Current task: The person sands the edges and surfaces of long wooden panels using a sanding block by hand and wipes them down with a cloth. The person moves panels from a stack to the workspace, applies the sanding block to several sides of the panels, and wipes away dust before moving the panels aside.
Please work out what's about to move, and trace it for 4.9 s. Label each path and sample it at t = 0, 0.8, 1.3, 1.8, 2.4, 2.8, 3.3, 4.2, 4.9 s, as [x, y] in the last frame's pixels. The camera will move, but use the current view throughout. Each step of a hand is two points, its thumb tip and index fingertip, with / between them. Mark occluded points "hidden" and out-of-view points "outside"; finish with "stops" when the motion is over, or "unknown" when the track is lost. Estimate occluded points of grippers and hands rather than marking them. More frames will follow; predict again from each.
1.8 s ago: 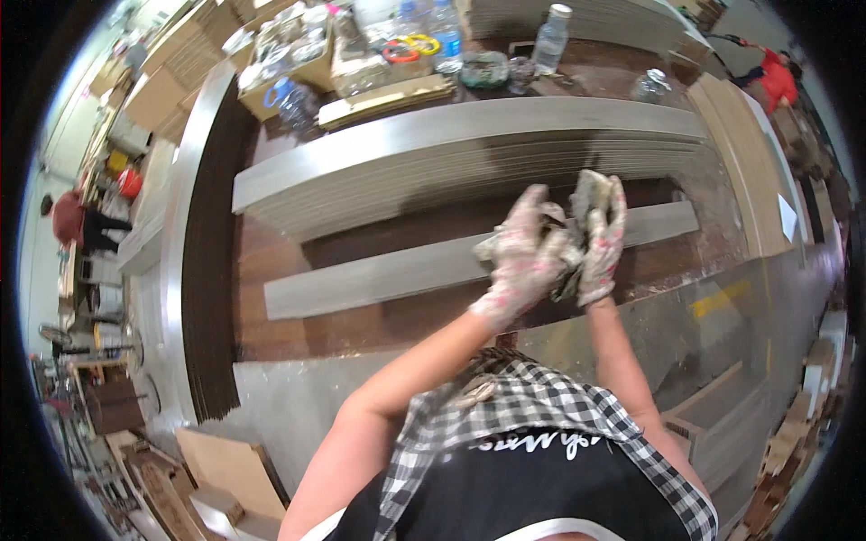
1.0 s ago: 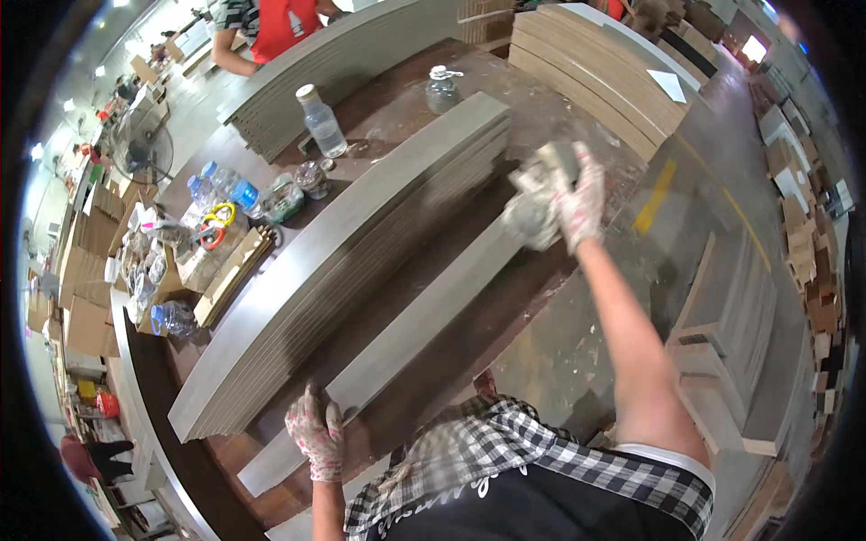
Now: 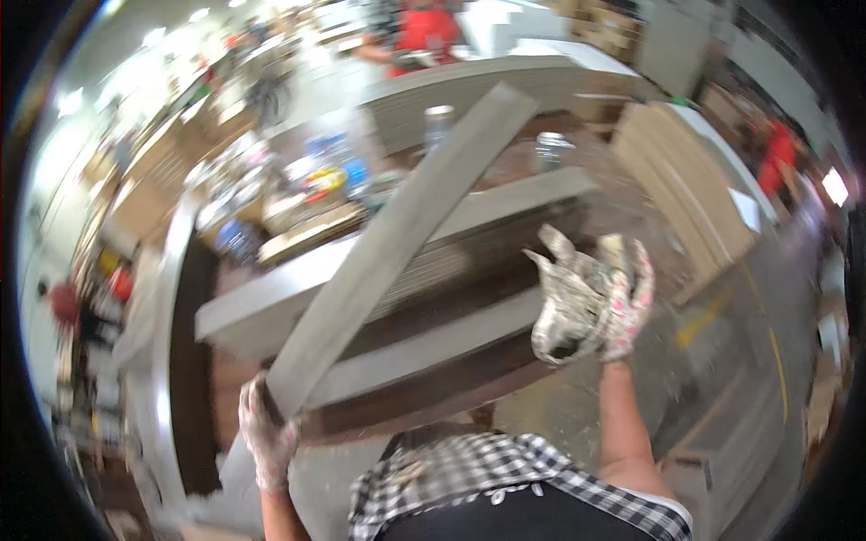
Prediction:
dirty crumpled cloth: [568, 304] [404, 366] [395, 362] [373, 361] stops
gray sanding block: [613, 257] [416, 313] [394, 315] [279, 380] [185, 323] [168, 295] [173, 293] [188, 294] [209, 339]
long gray wooden panel: [386, 243] [169, 349] [167, 348] [166, 388] [166, 388] [170, 341] [169, 334] [172, 331] [160, 360]
left hand: [300, 413]/[259, 379] [188, 371]/[166, 372] [186, 373]/[158, 363] [159, 496]/[163, 487] [167, 465]/[167, 454] [180, 352]/[178, 339] [173, 340]/[186, 336] [164, 328]/[187, 328] [190, 394]/[161, 359]
right hand: [611, 276]/[630, 252] [421, 326]/[430, 295] [403, 323]/[408, 289] [289, 389]/[285, 358] [192, 336]/[190, 318] [171, 300]/[170, 287] [174, 306]/[177, 284] [191, 303]/[192, 289] [209, 353]/[214, 334]

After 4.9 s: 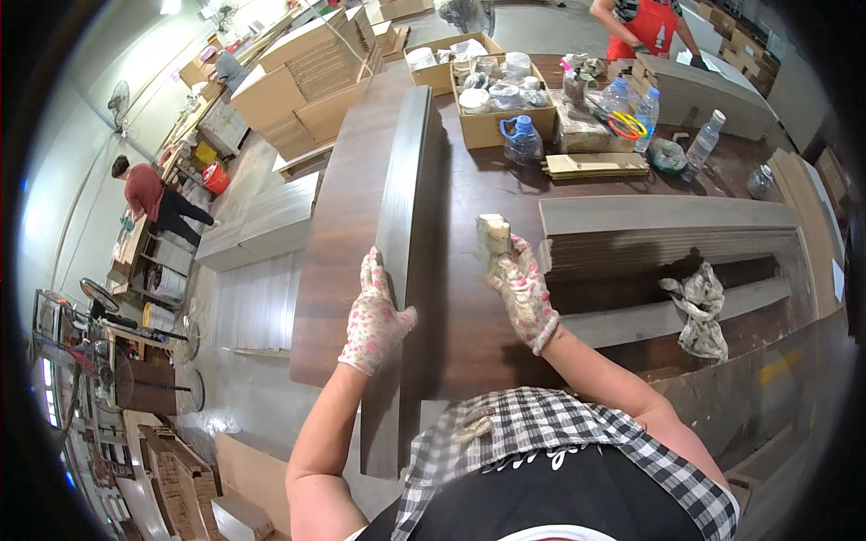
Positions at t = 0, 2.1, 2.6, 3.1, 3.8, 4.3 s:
dirty crumpled cloth: [698, 311] [503, 373] [510, 386] [482, 385] [667, 345] [629, 396]
gray sanding block: [494, 239] [688, 278] [681, 292] [727, 271] [748, 294] [606, 329]
long gray wooden panel: [394, 250] [426, 242] stops
long gray wooden panel: [656, 319] [656, 319] [669, 334] [639, 353] stops
left hand: [410, 310]/[369, 251] [489, 357]/[486, 335] [524, 372]/[485, 338] [463, 367]/[459, 350] [652, 365]/[663, 328] [627, 399]/[627, 387]
right hand: [496, 257]/[497, 234] [703, 273]/[685, 264] [691, 287]/[672, 278] [741, 278]/[729, 262] [750, 301]/[761, 279] [620, 337]/[609, 309]

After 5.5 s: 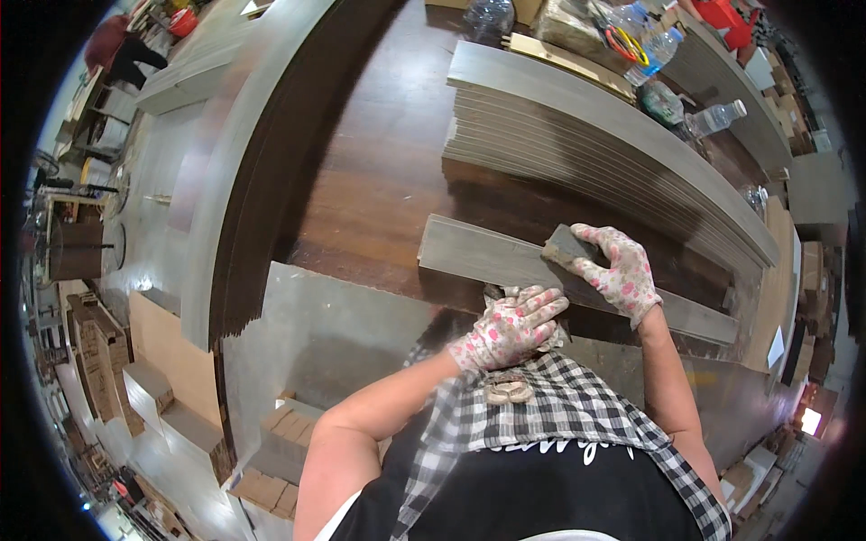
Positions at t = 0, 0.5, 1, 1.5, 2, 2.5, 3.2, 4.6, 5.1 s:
dirty crumpled cloth: [541, 329] [542, 335] [532, 331] [562, 304] [598, 322] [576, 322] [576, 324] [468, 355] [535, 329]
gray sanding block: [567, 249] [600, 262] [647, 272] [652, 282] [695, 304] [740, 324] [721, 355] [491, 274] [676, 314]
long gray wooden panel: [568, 277] [568, 277] [568, 277] [568, 277] [579, 294] [600, 294] [616, 292] [655, 282] [655, 282]
left hand: [540, 339]/[552, 323] [532, 340]/[539, 331] [534, 336]/[537, 326] [585, 336]/[598, 319] [607, 327]/[602, 315] [572, 331]/[584, 304] [568, 325]/[589, 298] [475, 362]/[465, 329] [528, 336]/[548, 316]
right hand: [561, 263]/[565, 227] [589, 273]/[599, 245] [632, 280]/[644, 265] [661, 297]/[671, 281] [703, 311]/[703, 305] [738, 324]/[739, 320] [710, 362]/[731, 356] [493, 300]/[499, 259] [662, 317]/[683, 303]

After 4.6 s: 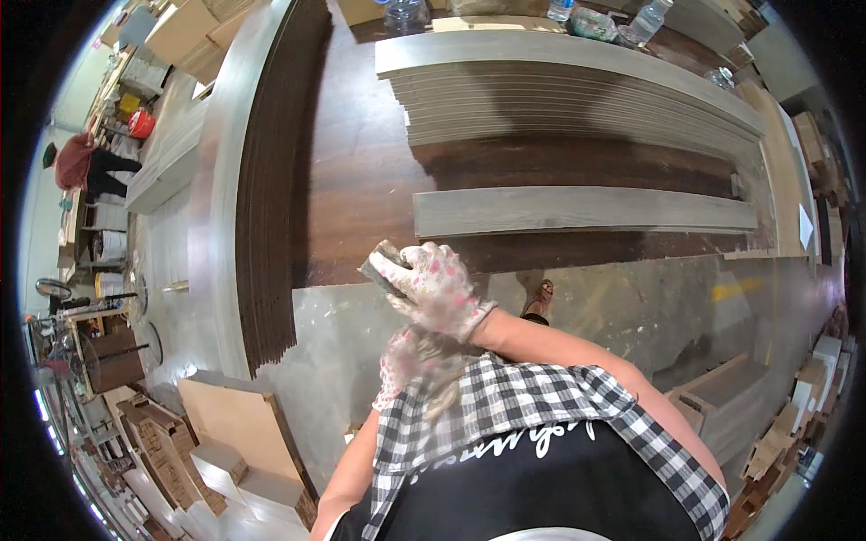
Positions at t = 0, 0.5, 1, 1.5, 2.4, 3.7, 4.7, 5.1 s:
dirty crumpled cloth: [430, 354] [471, 306] [538, 287] [494, 224] [543, 196] [689, 277] [636, 334] [586, 301]
gray sanding block: [386, 268] [630, 234] [678, 241] [576, 177] [582, 163] [721, 274] [677, 342] [658, 286]
long gray wooden panel: [589, 208] [589, 208] [589, 208] [589, 208] [589, 208] [589, 208] [608, 218] [622, 245]
left hand: [439, 358]/[419, 331] [467, 315]/[479, 288] [544, 305]/[543, 274] [480, 247]/[496, 200] [527, 183]/[505, 140] [472, 228]/[482, 177] [493, 227]/[524, 188] [555, 292]/[577, 257]
right hand: [401, 291]/[384, 252] [614, 243]/[631, 218] [673, 255]/[686, 239] [585, 190]/[600, 169] [576, 178]/[603, 156] [714, 281]/[731, 289] [667, 350]/[689, 359] [642, 301]/[674, 300]

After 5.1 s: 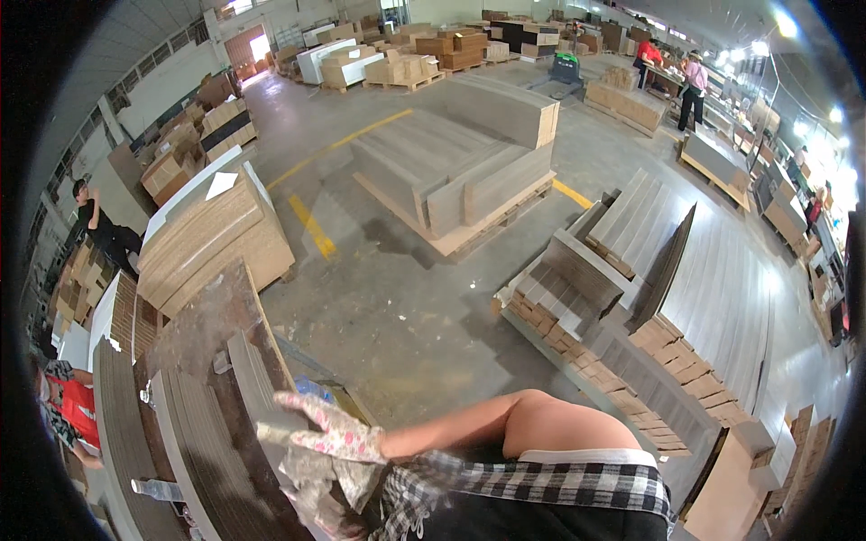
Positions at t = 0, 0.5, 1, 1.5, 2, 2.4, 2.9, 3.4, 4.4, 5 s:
dirty crumpled cloth: [325, 480] [316, 516] [292, 478] [297, 479] [283, 444] [273, 447] [266, 443] [273, 474] outside outside
gray sanding block: [279, 426] [254, 452] [264, 405] [276, 398] [277, 392] [282, 376] [275, 365] [279, 365] outside outside
long gray wooden panel: [277, 453] [269, 431] [258, 400] [260, 405] [257, 399] [260, 404] [251, 401] [261, 415] [356, 498] [356, 498]
left hand: [341, 487]/[309, 478] [317, 509]/[305, 508] [307, 470]/[273, 467] [297, 469]/[276, 465] [288, 436]/[253, 424] [288, 442]/[251, 430] [290, 435]/[264, 437] [274, 461]/[268, 459] outside [389, 532]/outside
right hand: [296, 437]/[282, 395] [268, 454]/[249, 428] [274, 408]/[260, 391] [284, 400]/[274, 384] [286, 392]/[278, 378] [286, 378]/[284, 364] [283, 365]/[277, 352] [287, 365]/[278, 348] outside outside

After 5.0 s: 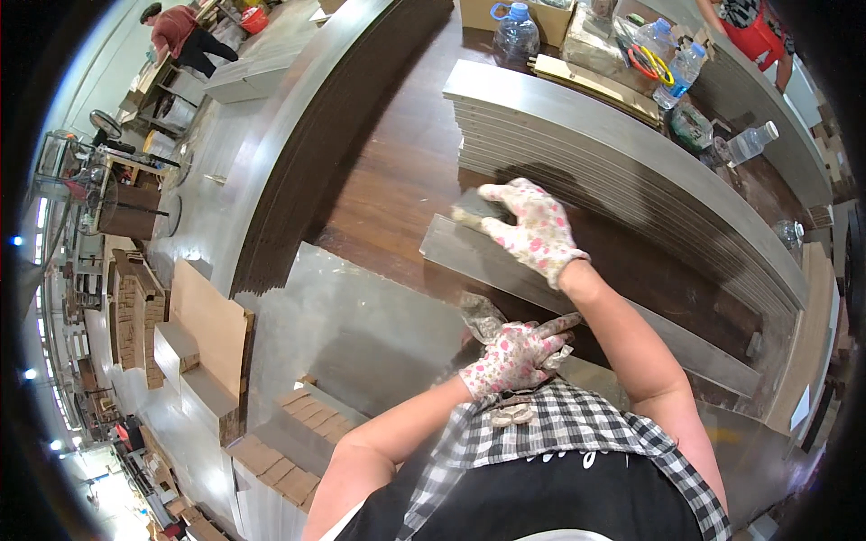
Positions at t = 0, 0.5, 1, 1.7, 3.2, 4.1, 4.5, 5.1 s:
dirty crumpled cloth: [498, 331] [508, 335] [496, 329] [554, 309] [589, 340] [578, 331] [585, 334] [470, 386]
gray sanding block: [474, 210] [585, 259] [652, 303] [661, 315] [752, 371] [739, 401] [725, 395] [614, 329]
long gray wooden panel: [575, 298] [575, 298] [575, 298] [575, 298] [646, 331] [657, 333] [673, 339] [665, 317]
left hand: [552, 367]/[563, 342] [549, 367]/[569, 338] [545, 364]/[564, 337] [585, 344]/[613, 293] [610, 343]/[622, 306] [589, 331]/[612, 294] [605, 338]/[615, 303] [509, 408]/[525, 370]
right hand: [484, 220]/[486, 195] [586, 279]/[590, 244] [641, 313]/[651, 287] [665, 333]/[674, 315] [745, 378]/[757, 372] [724, 408]/[740, 408] [711, 396]/[731, 397] [595, 350]/[621, 328]

